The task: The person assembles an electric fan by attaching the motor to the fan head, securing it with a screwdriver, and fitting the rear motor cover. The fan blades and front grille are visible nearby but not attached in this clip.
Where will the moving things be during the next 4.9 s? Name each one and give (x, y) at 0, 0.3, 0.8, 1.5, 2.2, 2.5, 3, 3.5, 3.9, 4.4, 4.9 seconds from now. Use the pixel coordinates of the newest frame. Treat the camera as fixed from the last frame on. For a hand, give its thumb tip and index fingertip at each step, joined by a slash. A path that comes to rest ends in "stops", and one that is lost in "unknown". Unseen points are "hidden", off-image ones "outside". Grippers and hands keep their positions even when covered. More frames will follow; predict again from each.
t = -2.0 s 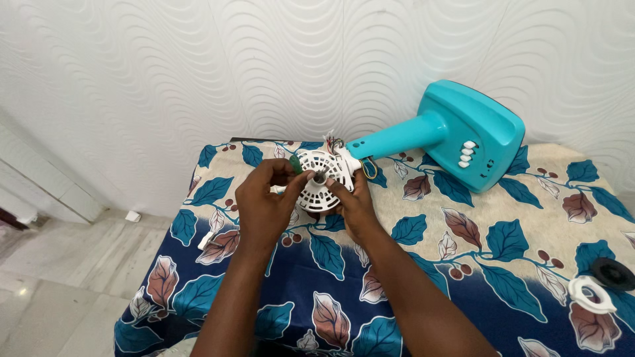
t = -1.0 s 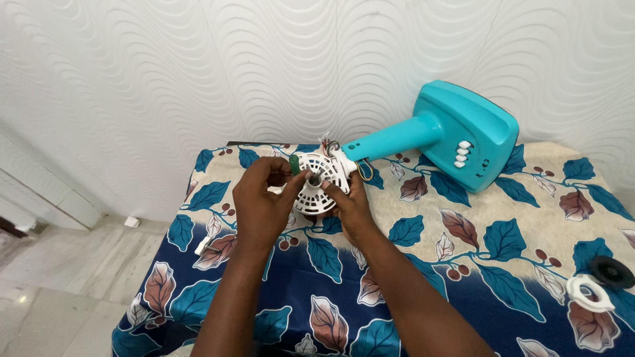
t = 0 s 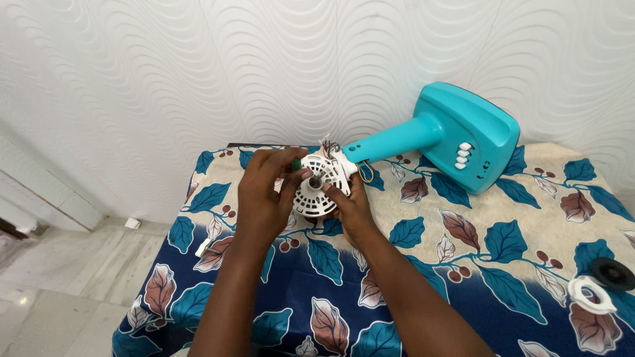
left hand: (304, 170)/(303, 146) (297, 174)/(305, 148) (298, 176)/(303, 153) (305, 175)/(302, 154) (287, 178)/(302, 149) (308, 176)/(308, 150) (302, 174)/(304, 149) (296, 178)/(307, 151) (303, 175)/(292, 157) (307, 172)/(294, 152) (301, 171)/(290, 153)

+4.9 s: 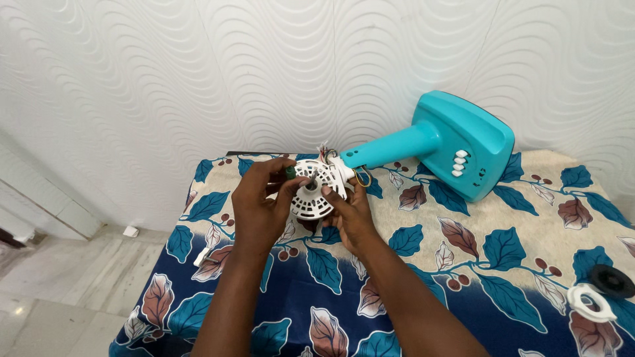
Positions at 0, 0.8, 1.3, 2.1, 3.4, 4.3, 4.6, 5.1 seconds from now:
green-handled screwdriver: (292, 176) (291, 173) (287, 173) (277, 178) (285, 234) stops
left hand: (300, 179)/(289, 162) (302, 178)/(291, 165) (299, 179)/(288, 167) (291, 180)/(287, 176) (240, 214)/(237, 216) (230, 253)/(235, 249) (231, 252)/(233, 249) (274, 196)/(271, 194)

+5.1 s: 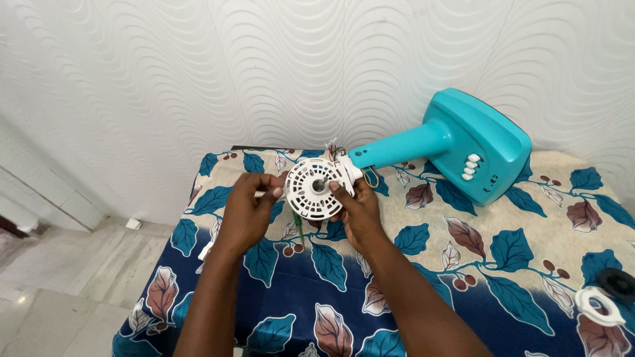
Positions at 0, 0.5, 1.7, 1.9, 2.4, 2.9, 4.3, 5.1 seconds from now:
green-handled screwdriver: (299, 227) (299, 227) (299, 227) (299, 227) (290, 212) (266, 166) (336, 140) (330, 149)
left hand: (280, 189)/(277, 187) (308, 171)/(307, 169) (278, 159)/(279, 158) (293, 208)/(276, 199) (296, 221)/(282, 224) (255, 168)/(255, 169) (317, 160)/(313, 121) (323, 162)/(324, 138)

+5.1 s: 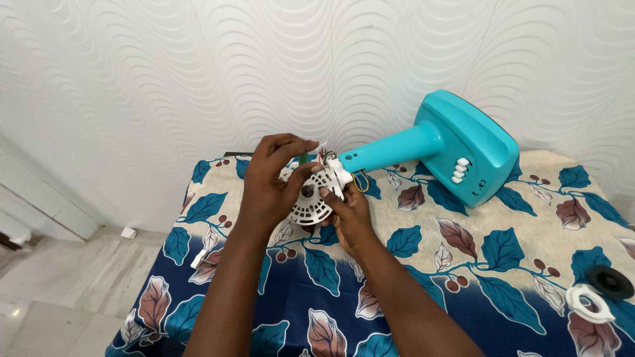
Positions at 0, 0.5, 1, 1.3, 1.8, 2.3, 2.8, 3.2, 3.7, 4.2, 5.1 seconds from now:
left hand: (313, 167)/(313, 144) (307, 158)/(307, 141) (310, 158)/(310, 144) (305, 162)/(313, 142) (304, 160)/(307, 142) (315, 166)/(312, 143) (314, 164)/(311, 143) (305, 160)/(310, 142) (299, 158)/(303, 139) (306, 159)/(306, 141) (310, 156)/(288, 143)

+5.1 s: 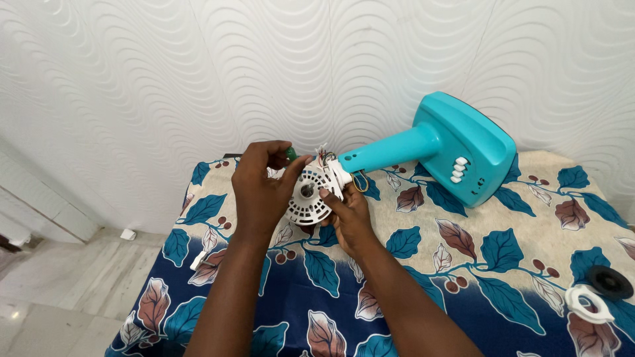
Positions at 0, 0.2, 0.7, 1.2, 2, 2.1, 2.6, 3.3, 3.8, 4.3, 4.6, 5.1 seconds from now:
left hand: (308, 158)/(286, 146) (315, 162)/(291, 152) (308, 155)/(294, 137) (310, 159)/(295, 142) (312, 161)/(298, 144) (313, 161)/(298, 145) (307, 160)/(304, 142) (311, 161)/(306, 142) (297, 163)/(305, 140) (312, 164)/(308, 141) (303, 163)/(303, 140) (294, 162)/(306, 134)

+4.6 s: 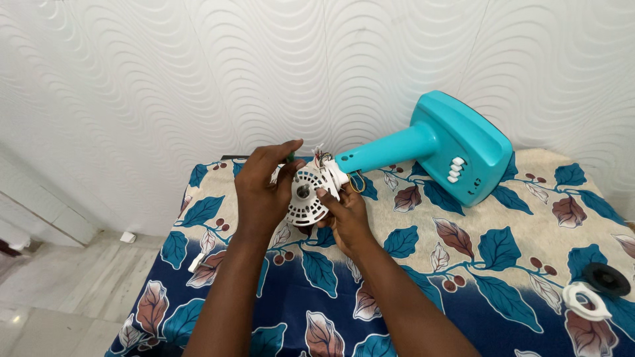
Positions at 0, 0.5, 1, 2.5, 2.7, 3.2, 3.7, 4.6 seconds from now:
green-handled screwdriver: (292, 162) (296, 161) (292, 160) (266, 171) (247, 197) (273, 225) (273, 225) hidden
left hand: (299, 164)/(298, 141) (290, 163)/(301, 136) (308, 164)/(295, 139) (267, 158)/(260, 158) (245, 180)/(237, 180) (249, 220)/(234, 217) (240, 266)/(241, 261) (327, 212)/(322, 206)
right hand: (321, 191)/(324, 179) (320, 192)/(325, 180) (321, 191)/(325, 180) (321, 191)/(326, 178) (322, 190)/(326, 178) (323, 191)/(327, 178) (327, 191)/(328, 180) (329, 187)/(347, 179)

